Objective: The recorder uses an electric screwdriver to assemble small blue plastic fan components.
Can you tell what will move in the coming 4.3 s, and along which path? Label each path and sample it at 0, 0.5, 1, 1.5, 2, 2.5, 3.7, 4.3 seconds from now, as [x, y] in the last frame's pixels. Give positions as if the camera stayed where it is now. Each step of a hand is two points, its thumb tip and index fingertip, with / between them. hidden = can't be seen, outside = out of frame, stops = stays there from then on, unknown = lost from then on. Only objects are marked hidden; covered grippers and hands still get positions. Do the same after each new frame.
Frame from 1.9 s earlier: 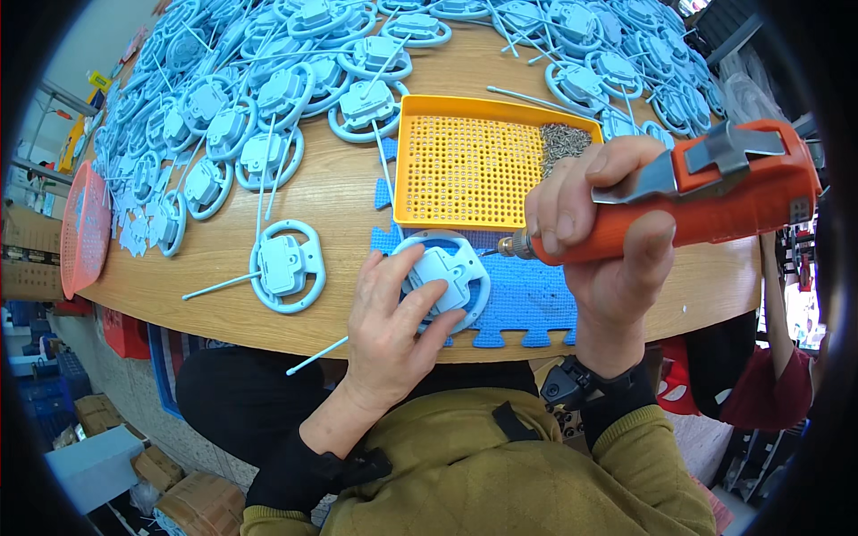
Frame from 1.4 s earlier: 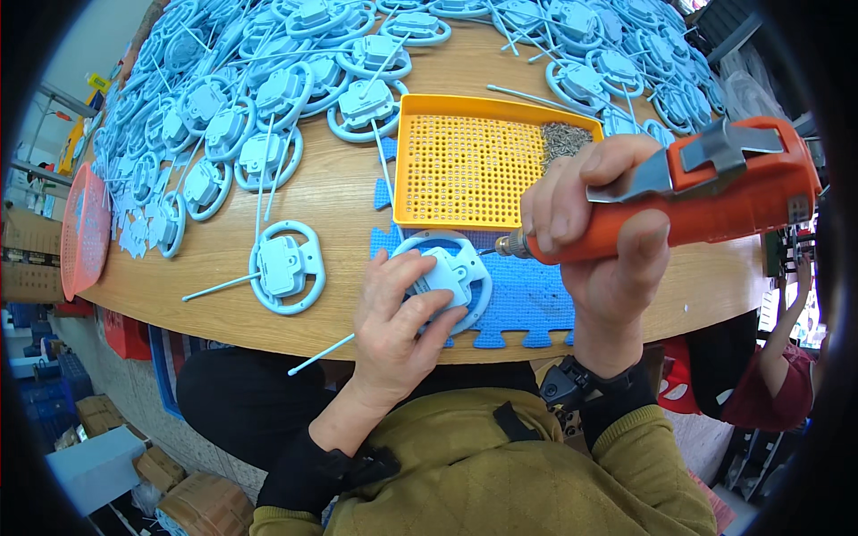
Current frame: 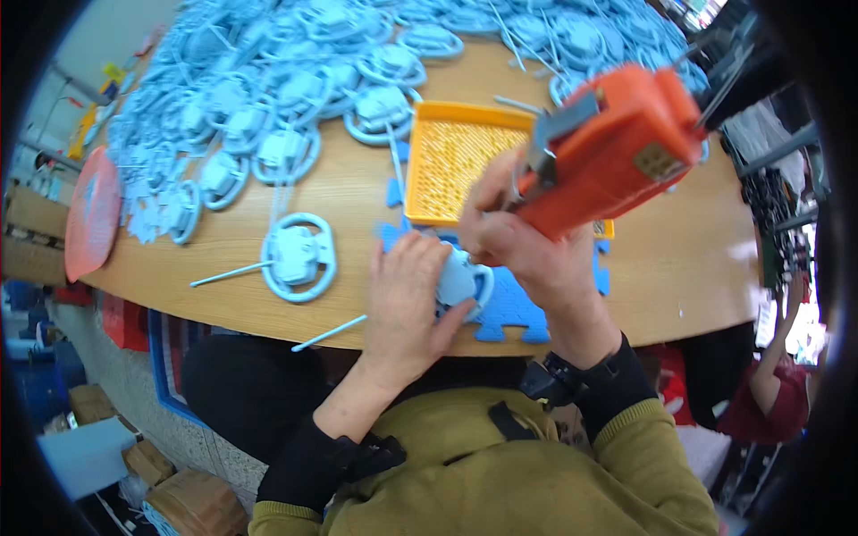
orange electric screwdriver: [597, 158] [691, 242] [631, 192] [649, 181] [664, 132] [644, 116] [590, 226] [564, 246]
blue plastic wheel with rod: [449, 279] [186, 363] hidden hidden hidden hidden hidden hidden
blue plastic wheel with rod: hidden hidden hidden [230, 113] [212, 128] [322, 278] [424, 286] [425, 285]
blue plastic wheel with rod: [181, 212] [181, 212] [175, 207] [174, 242] stops
left hand: [460, 302]/[447, 245] [295, 330]/[252, 272] [234, 208]/[206, 187] [279, 104]/[253, 84] [193, 129]/[182, 113] [287, 309]/[264, 280] [445, 333]/[431, 308] [443, 319]/[416, 258]
right hand: [475, 225]/[500, 196] [686, 265]/[643, 219] [618, 207]/[588, 175] [619, 189]/[602, 167] [643, 134]/[617, 116] [604, 106]/[592, 102] [529, 275]/[505, 205] [446, 323]/[466, 244]

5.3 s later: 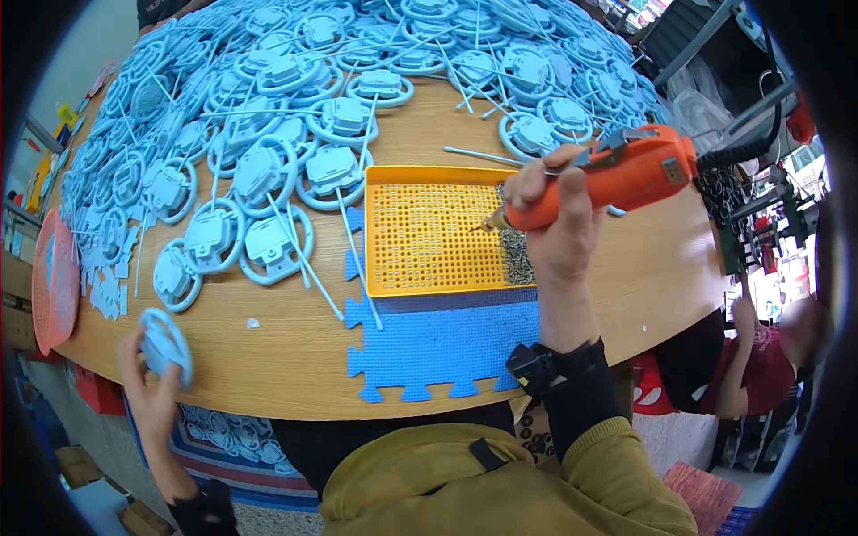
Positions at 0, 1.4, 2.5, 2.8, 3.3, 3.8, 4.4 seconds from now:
orange electric screwdriver: [606, 177] [584, 233] [569, 245] [605, 251] [600, 257] [577, 236] [541, 221]
blue plastic wheel with rod: [165, 347] [430, 342] hidden hidden hidden hidden hidden
left hand: [170, 371]/[143, 329] [432, 366]/[416, 313] [186, 486]/[153, 439] unknown
right hand: [565, 169]/[558, 157] [485, 327]/[470, 262] [568, 312]/[568, 271] [600, 310]/[599, 280] [614, 311]/[604, 282] [605, 303]/[599, 273] [761, 158]/[760, 149]

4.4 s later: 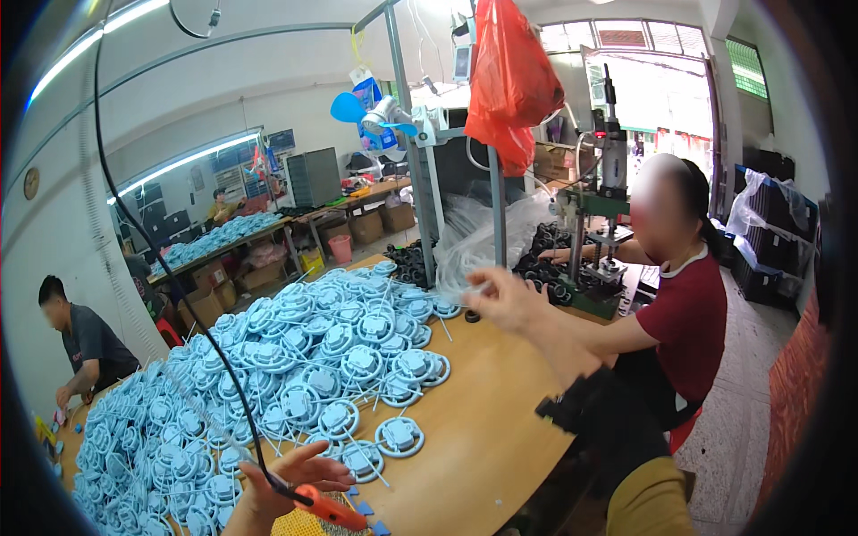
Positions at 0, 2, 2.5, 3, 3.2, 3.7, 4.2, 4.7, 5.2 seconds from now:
orange electric screwdriver: [330, 509] hidden hidden hidden hidden outside [361, 471] [345, 494] [283, 483]
left hand: [237, 464]/[323, 444] [150, 455]/[163, 464] [178, 451]/[183, 455] [178, 497]/[179, 496] [189, 522]/[190, 518] [234, 466]/[230, 451] outside outside [214, 534]/[186, 505]
right hand: [461, 299]/[468, 279] [431, 100]/[438, 84] unknown

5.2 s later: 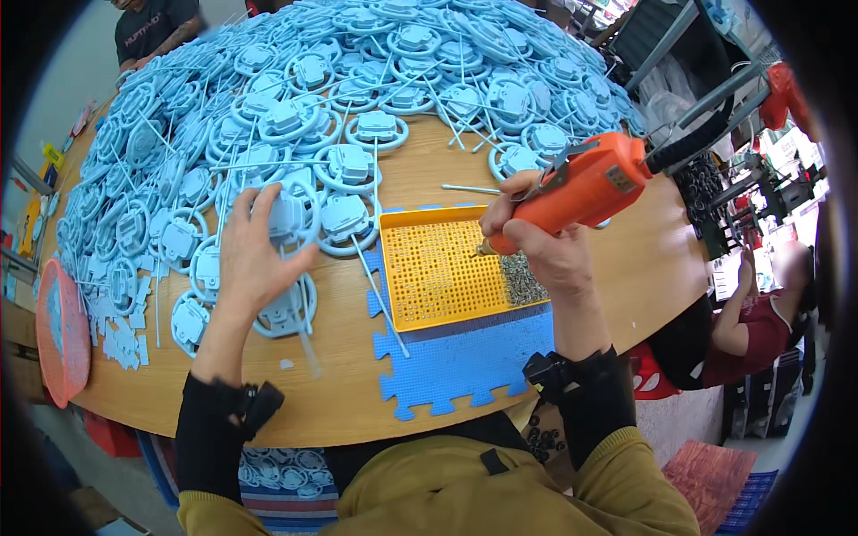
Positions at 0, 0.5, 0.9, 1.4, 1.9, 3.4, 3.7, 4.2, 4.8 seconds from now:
orange electric screwdriver: [574, 192] [586, 199] [579, 195] [577, 195] [610, 205] [581, 285] [619, 298] [580, 188] [571, 186]
blue plastic wheel with rod: [286, 217] [466, 375] [442, 367] [453, 360] [460, 360] [447, 361] [393, 415] hidden hidden
blue plastic wheel with rod: [284, 306] [284, 306] [284, 306] [284, 306] [284, 306] [284, 306] [284, 306] [282, 300] [442, 367]
left hand: [303, 245]/[274, 187] [467, 419]/[487, 365] [452, 404]/[443, 346] [470, 387]/[463, 341] [483, 385]/[463, 338] [466, 381]/[447, 339] [405, 438]/[378, 392] [275, 328]/[262, 281] [460, 390]/[424, 369]
right hand: [505, 226]/[501, 183] [543, 218]/[532, 198] [522, 215]/[527, 200] [531, 204]/[527, 202] [580, 219]/[558, 200] [517, 377]/[497, 329] [601, 345]/[562, 288] [535, 198]/[534, 183] [526, 197]/[529, 190]

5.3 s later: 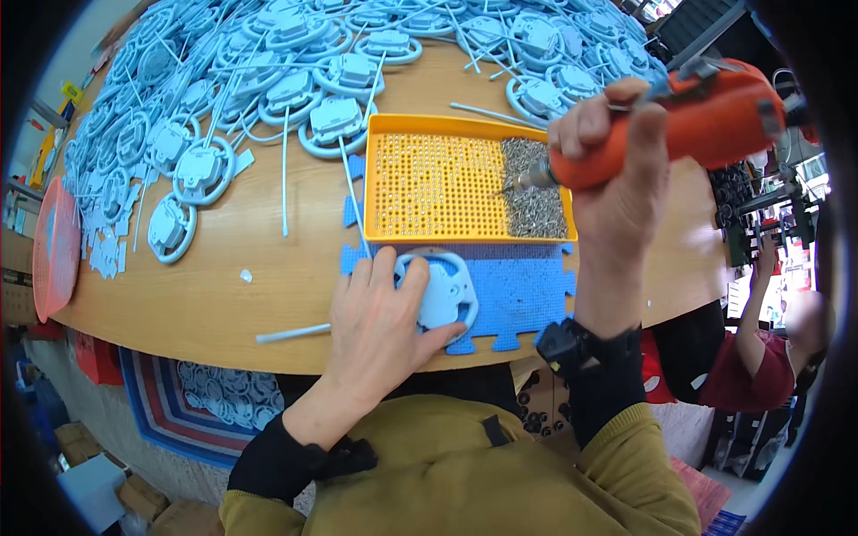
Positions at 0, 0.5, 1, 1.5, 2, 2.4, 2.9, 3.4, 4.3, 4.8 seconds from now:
orange electric screwdriver: [664, 127] [612, 227] [596, 216] [618, 116] [601, 103] [600, 103] [607, 270] [577, 283] [619, 175] [595, 103]
blue plastic wheel with rod: [202, 170] [202, 170] [202, 170] [202, 170] [274, 270] [387, 305] [403, 291] [404, 291] hidden hidden
blue plastic wheel with rod: [170, 228] [170, 228] [170, 228] [170, 228] [170, 228] [170, 228] [170, 228] [170, 228] [178, 221] [327, 321]
left hand: [444, 329]/[417, 274] [455, 324]/[422, 270] [444, 325]/[413, 281] [205, 227]/[182, 179] [284, 283]/[259, 247] [409, 344]/[381, 285] [427, 318]/[394, 280] [431, 320]/[399, 279] [188, 230]/[175, 202] [334, 315]/[316, 279]
right hand: [642, 121]/[597, 88] [535, 279]/[517, 217] [494, 285]/[489, 227] [573, 112]/[568, 100] [562, 102]/[552, 94] [559, 97]/[550, 92] [555, 339]/[511, 237] [461, 347]/[474, 268] [593, 205]/[561, 154] [549, 103]/[540, 92]

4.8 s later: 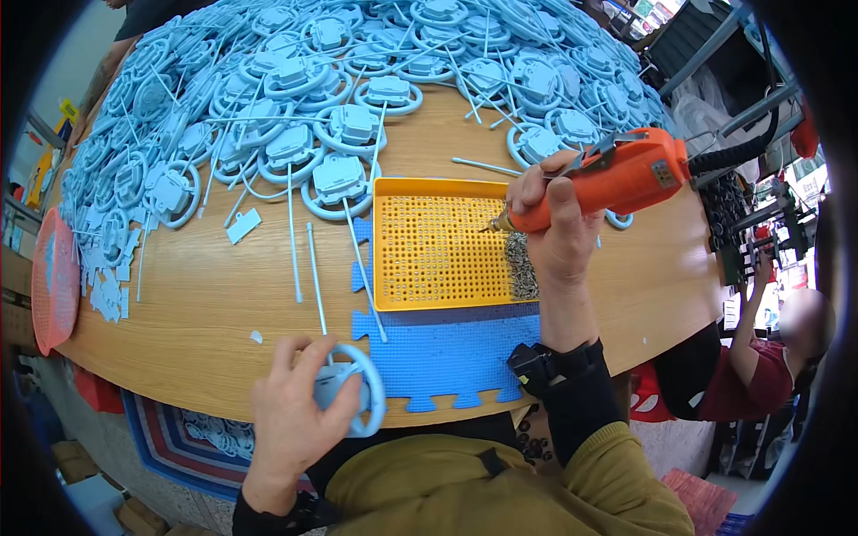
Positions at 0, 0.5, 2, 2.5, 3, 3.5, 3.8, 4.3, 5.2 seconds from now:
orange electric screwdriver: [603, 181] [596, 177] [562, 319] [573, 275] [545, 313] [539, 309] [553, 319] [534, 293] hidden
blue plastic wheel with rod: [345, 390] [378, 385] [411, 365] [236, 457] hidden hidden hidden hidden hidden
small flat blue plastic cover: [243, 225] [243, 225] [243, 225] [243, 225] [235, 231] [156, 303] [139, 305] hidden hidden
left hand: [349, 381]/[329, 347] [386, 418]/[375, 366] [443, 385]/[396, 347] [273, 461]/[223, 444] [303, 257]/[261, 211] [216, 325]/[171, 287] [168, 315]/[123, 295] [147, 251]/[113, 227] [165, 210]/[156, 165]
right hand: [560, 185]/[549, 166] [551, 175]/[544, 169] [454, 369]/[469, 326] [564, 315]/[524, 258] [528, 344]/[508, 272] [519, 341]/[491, 276] [531, 357]/[502, 287] [507, 337]/[495, 269] [547, 323]/[482, 232]

